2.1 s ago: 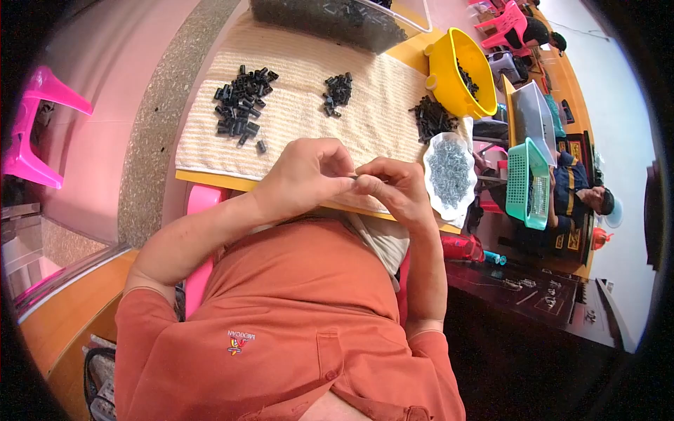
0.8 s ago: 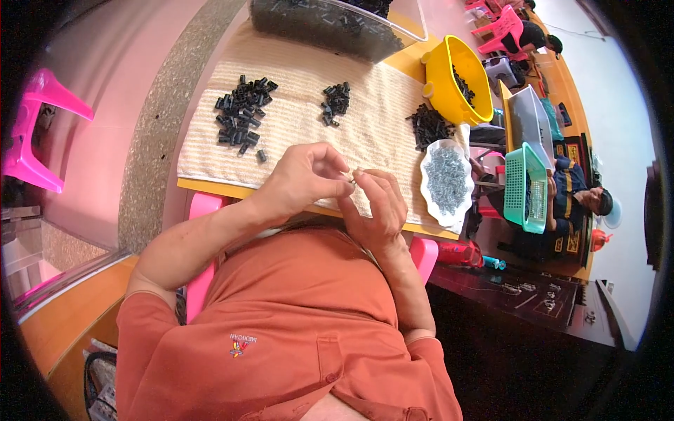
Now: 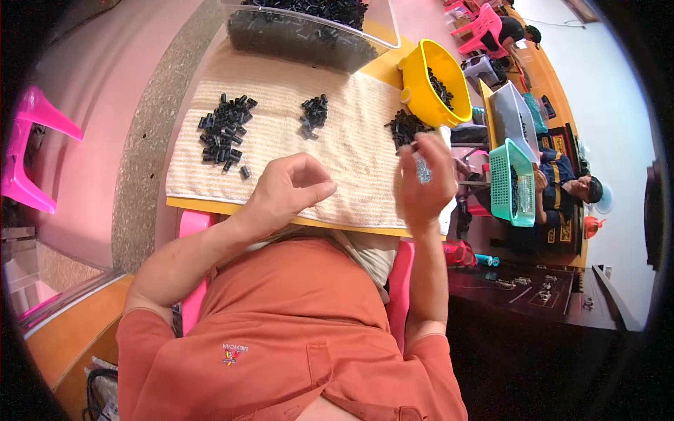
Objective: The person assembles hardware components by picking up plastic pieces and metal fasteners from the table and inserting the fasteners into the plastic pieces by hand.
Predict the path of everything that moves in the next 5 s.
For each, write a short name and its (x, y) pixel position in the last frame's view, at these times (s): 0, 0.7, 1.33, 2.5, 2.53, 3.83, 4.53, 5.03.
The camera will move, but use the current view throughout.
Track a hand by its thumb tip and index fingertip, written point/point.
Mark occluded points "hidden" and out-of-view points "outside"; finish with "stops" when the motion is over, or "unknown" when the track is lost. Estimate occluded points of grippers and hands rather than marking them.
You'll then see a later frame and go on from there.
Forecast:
black plastic shell piece: (244, 173) (244, 173) (244, 173) (325, 166) (326, 167) (323, 171) hidden hidden
left hand: (332, 189)/(327, 182) (333, 193)/(331, 190) (348, 239)/(335, 238) (327, 177)/(322, 165) (327, 176)/(322, 164) (320, 172)/(320, 164) (324, 181)/(322, 172) (324, 182)/(322, 175)
right hand: (404, 149)/(420, 139) (431, 104)/(438, 100) (262, 174)/(264, 161) (331, 169)/(324, 156) (332, 169)/(325, 157) (317, 183)/(324, 165) (388, 196)/(396, 183) (409, 210)/(419, 199)

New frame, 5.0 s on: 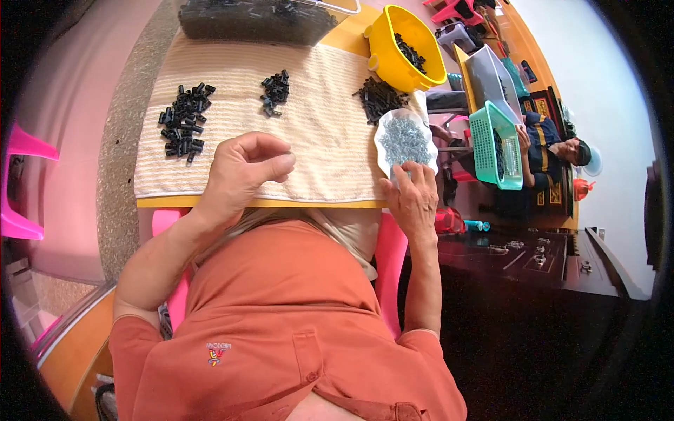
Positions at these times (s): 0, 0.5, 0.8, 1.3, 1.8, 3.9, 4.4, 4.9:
small metal spring fastener: hidden hidden hidden hidden hidden hidden (332, 146) (324, 157)
right hand: (388, 180)/(398, 167) (388, 182)/(398, 171) (389, 184)/(400, 174) (389, 185)/(398, 176) (390, 185)/(397, 177) (351, 150)/(341, 140) (337, 149)/(337, 141) (327, 158)/(327, 154)

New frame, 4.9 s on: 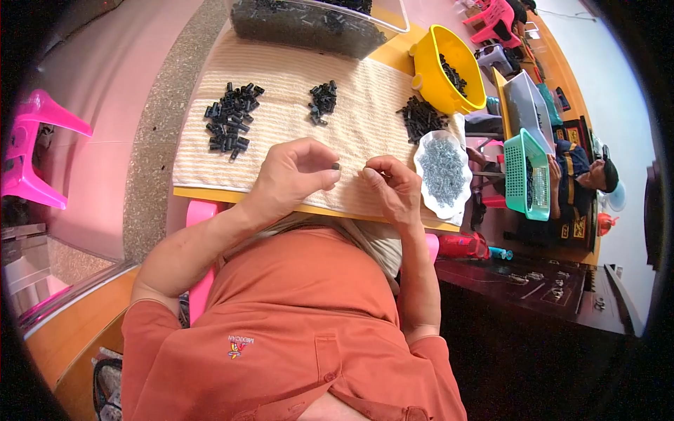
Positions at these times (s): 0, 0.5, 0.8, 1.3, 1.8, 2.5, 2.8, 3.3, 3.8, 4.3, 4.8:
black plastic shell piece: (336, 166) (336, 163) (335, 162) (335, 163) (335, 163) (337, 165) (338, 166) (342, 173) (345, 178) (348, 183) (345, 178)
small metal spring fastener: (363, 169) (361, 170) (360, 169) (361, 169) (361, 169) (360, 171) (352, 174) (345, 175) hidden hidden hidden
left hand: (337, 175)/(337, 163) (335, 173)/(336, 163) (335, 172)/(335, 162) (335, 172)/(333, 162) (335, 171)/(336, 160) (335, 170)/(336, 163) (335, 171)/(335, 166) (337, 175)/(337, 172) (337, 181)/(337, 174) (344, 191)/(346, 182) (342, 187)/(343, 179)
right hand: (366, 171)/(367, 167) (362, 172)/(363, 168) (363, 173)/(362, 168) (363, 171)/(362, 167) (362, 172)/(362, 168) (362, 172)/(362, 168) (356, 176)/(356, 170) (341, 186)/(345, 177) (346, 188)/(344, 174) (337, 132)/(337, 123) (327, 130)/(331, 124)

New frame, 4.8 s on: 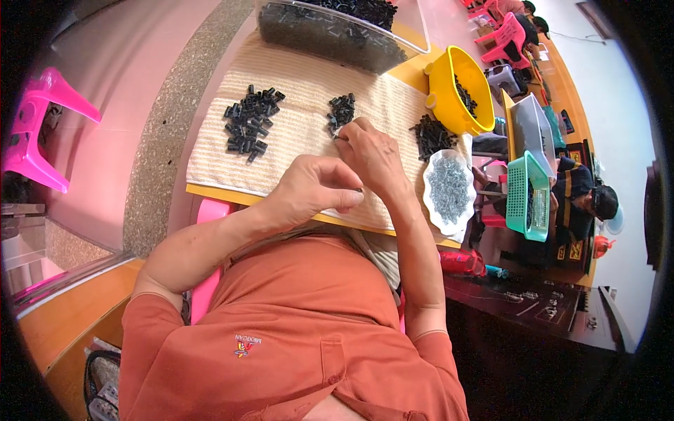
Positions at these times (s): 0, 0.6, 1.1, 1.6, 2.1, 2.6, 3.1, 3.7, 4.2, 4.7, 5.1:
black plastic shell piece: (360, 191) (355, 180) (354, 179) (356, 178) (356, 182) (358, 189) (358, 201) (357, 184) (356, 185) (388, 174) (412, 166)
small black plastic lever piece: (338, 135) (364, 144) (372, 160) (372, 170) (365, 181) (367, 190) (364, 201) (361, 182) (359, 183) (390, 174) (414, 166)
left hand: (357, 198)/(358, 191) (355, 185)/(354, 179) (355, 185)/(353, 179) (355, 182)/(355, 179) (354, 186)/(351, 173) (355, 193)/(351, 175) (353, 206)/(351, 184) (355, 187)/(348, 174) (354, 189)/(348, 174) (350, 195)/(348, 179) (357, 186)/(354, 178)
right hand: (344, 142)/(348, 136) (363, 150)/(362, 142) (372, 162)/(372, 155) (370, 175)/(371, 166) (362, 188)/(364, 178) (363, 196)/(363, 188) (358, 211)/(356, 203) (353, 201)/(368, 178) (347, 192)/(364, 176) (346, 198)/(359, 185) (404, 170)/(421, 156)

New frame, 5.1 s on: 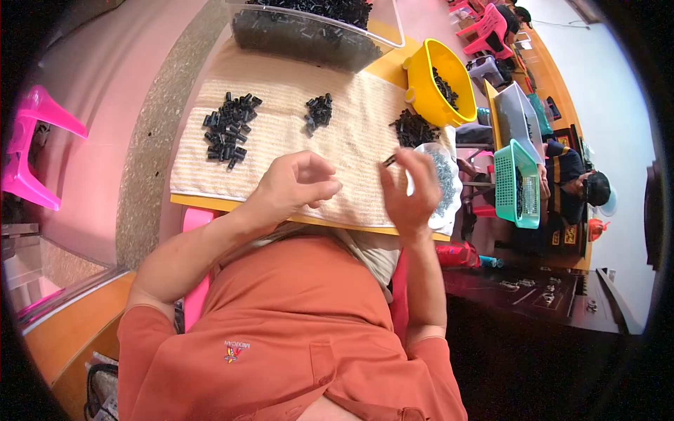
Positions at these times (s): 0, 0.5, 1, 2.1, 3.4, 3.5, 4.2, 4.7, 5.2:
black plastic shell piece: hidden hidden hidden (258, 127) (260, 132) (259, 131) (262, 124) (317, 145) (332, 163)
left hand: (335, 186)/(332, 178) (331, 187)/(329, 181) (341, 195)/(335, 190) (344, 199)/(331, 195) (343, 199)/(331, 193) (343, 199)/(331, 193) (339, 196)/(331, 190) (318, 154)/(312, 142) (323, 158)/(324, 156)
right hand: (383, 165)/(398, 150) (466, 93)/(475, 87) (299, 133)/(298, 125) (268, 131)/(270, 124) (262, 138)/(265, 128) (262, 138)/(266, 128) (266, 132)/(266, 120) (325, 144)/(320, 140) (336, 166)/(332, 159)

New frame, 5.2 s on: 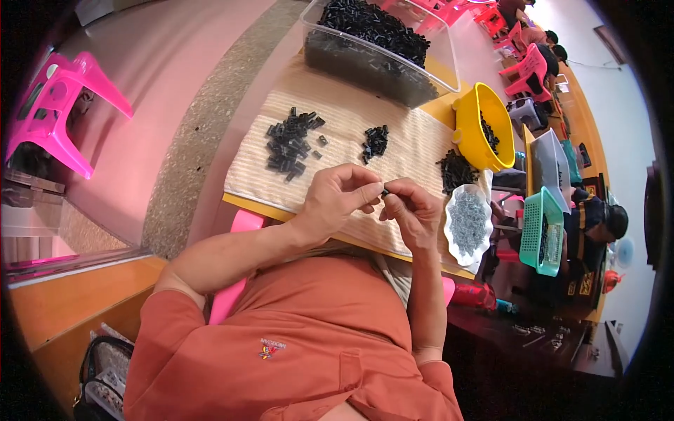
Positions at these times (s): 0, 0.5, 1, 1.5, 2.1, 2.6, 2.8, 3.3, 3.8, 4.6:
left hand: (378, 187)/(378, 184) (378, 198)/(379, 188) (378, 199)/(379, 187) (378, 209)/(377, 197) (376, 205)/(377, 196) (376, 209)/(376, 199) (377, 209)/(376, 200) (377, 212)/(376, 203) (376, 212)/(375, 204) (378, 216)/(377, 209)
right hand: (387, 196)/(384, 189) (387, 196)/(385, 189) (375, 208)/(383, 192) (374, 217)/(381, 200) (440, 223)/(447, 215) (453, 230)/(453, 223) (454, 224)/(455, 217) (450, 210)/(450, 211) (451, 214)/(448, 210) (453, 221)/(456, 218)

